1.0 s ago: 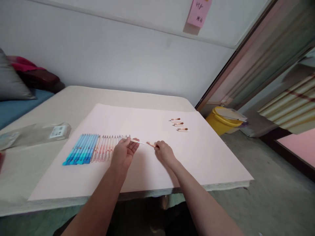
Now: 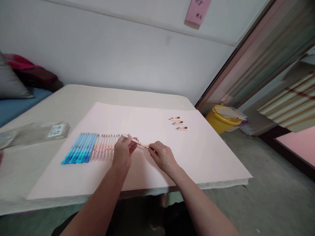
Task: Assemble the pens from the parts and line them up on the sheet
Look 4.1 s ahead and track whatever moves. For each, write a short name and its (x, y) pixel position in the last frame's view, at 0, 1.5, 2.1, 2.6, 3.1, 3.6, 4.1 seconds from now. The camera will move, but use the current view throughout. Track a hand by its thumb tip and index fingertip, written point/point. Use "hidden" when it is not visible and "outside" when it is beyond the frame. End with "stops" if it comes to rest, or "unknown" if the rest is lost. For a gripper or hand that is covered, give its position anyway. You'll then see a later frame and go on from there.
left hand: (132, 135)/(131, 137) (134, 134)/(133, 134) (133, 135)/(131, 131) stops
right hand: (151, 149)/(149, 150) (148, 153)/(147, 155) (149, 152)/(147, 155) (148, 152)/(147, 155) (148, 152)/(148, 154) (145, 153)/(146, 156) (147, 150)/(147, 154)

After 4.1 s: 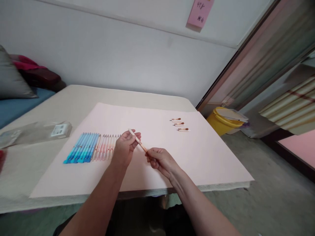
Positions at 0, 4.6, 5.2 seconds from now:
peach pen barrel with brown end: (145, 150) (133, 150) (133, 150)
left hand: (136, 135)/(134, 131) (161, 160)/(166, 159) (158, 153)/(161, 153)
right hand: (148, 150)/(148, 155) (148, 146)/(147, 145) (178, 138)/(177, 135)

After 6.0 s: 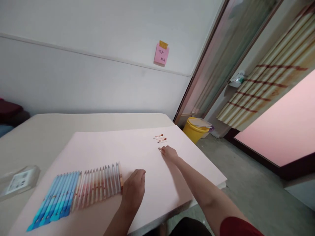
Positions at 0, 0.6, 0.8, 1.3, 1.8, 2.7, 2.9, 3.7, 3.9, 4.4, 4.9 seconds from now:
peach pen barrel with brown end: (161, 149) (137, 173) (137, 171) (136, 171) (117, 173) (131, 175) (134, 175) (133, 172) (130, 173) (128, 175) (126, 173)
cream pen front section: hidden hidden hidden hidden hidden (134, 169) (137, 171) (147, 174) stops
thin pen refill: hidden (146, 174) (148, 171) (152, 170) stops
left hand: (143, 174)/(146, 174) (128, 172)/(130, 171) (127, 171)/(126, 169) (138, 178)/(136, 176) (117, 172)/(117, 172) (132, 175)/(134, 174) (138, 175)/(138, 174) (135, 174)/(136, 173) (131, 173)/(133, 171) (129, 173)/(130, 172) (131, 171)/(130, 173)
right hand: (163, 150)/(163, 151) (142, 173)/(141, 173) (143, 172)/(141, 172) (143, 172)/(140, 173) (138, 173)/(137, 177) (136, 167)/(135, 166) (137, 169)/(136, 168) (147, 163)/(145, 163) (152, 174)/(150, 169) (152, 173)/(152, 171) (156, 173)/(154, 172)

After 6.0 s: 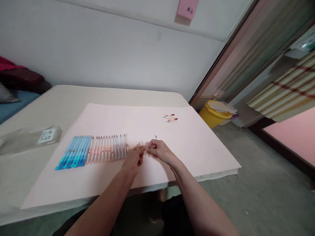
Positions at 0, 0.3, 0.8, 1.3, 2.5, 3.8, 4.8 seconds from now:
peach pen barrel with brown end: (137, 147) (135, 145) (133, 144) (134, 143) (131, 142) (123, 140) (124, 139)
cream pen front section: (144, 146) (143, 147) (141, 147) (141, 146) (136, 145) (127, 138) (130, 138)
thin pen refill: (157, 138) (157, 138) (157, 138) (157, 138) (156, 142) (139, 151) (138, 148)
left hand: (148, 147)/(143, 150) (145, 144)/(141, 146) (143, 144)/(140, 146) (144, 144)/(141, 147) (142, 145)/(137, 146) (135, 139)/(129, 141) (137, 138)/(132, 141)
right hand: (148, 151)/(149, 150) (157, 146)/(157, 149) (155, 152)/(153, 151) (150, 146)/(150, 144) (161, 146)/(159, 147) (143, 156)/(142, 156) (141, 153)/(139, 154)

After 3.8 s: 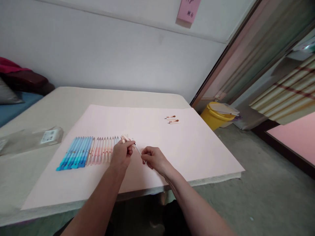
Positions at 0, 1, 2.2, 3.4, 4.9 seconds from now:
peach pen barrel with brown end: (124, 141) (125, 140) (119, 139) (131, 144) (130, 143)
cream pen front section: (127, 139) (130, 139) (126, 138) (135, 142) (134, 142)
left hand: (136, 141)/(129, 143) (138, 140)/(132, 143) (131, 136)/(126, 139) (139, 139)/(139, 143) (139, 140)/(138, 143)
right hand: (143, 157)/(143, 157) (141, 155)/(140, 156) (144, 156)/(142, 158) (147, 154)/(147, 151) (145, 150)/(147, 151)

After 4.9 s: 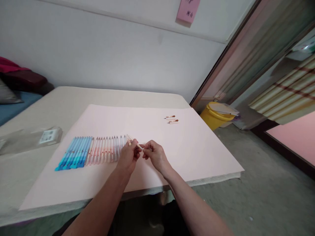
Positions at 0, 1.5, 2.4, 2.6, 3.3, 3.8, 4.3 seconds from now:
peach pen barrel with brown end: (129, 143) (130, 145) (146, 146) (145, 147) (142, 147) (140, 150) (139, 148)
cream pen front section: (133, 142) (134, 142) (118, 135) (121, 136) (126, 136) stops
thin pen refill: (140, 147) (144, 147) (131, 139) (131, 140) (134, 141) hidden hidden
left hand: (138, 139)/(138, 143) (139, 140)/(141, 144) (123, 133)/(123, 135) (126, 133)/(126, 136) (133, 135)/(133, 139) (133, 136)/(135, 137) (132, 135)/(132, 138)
right hand: (144, 150)/(146, 150) (136, 153)/(135, 153) (149, 149)/(147, 150) (148, 149)/(147, 151) (147, 150)/(144, 151) (143, 152)/(143, 154) (142, 153)/(142, 155)

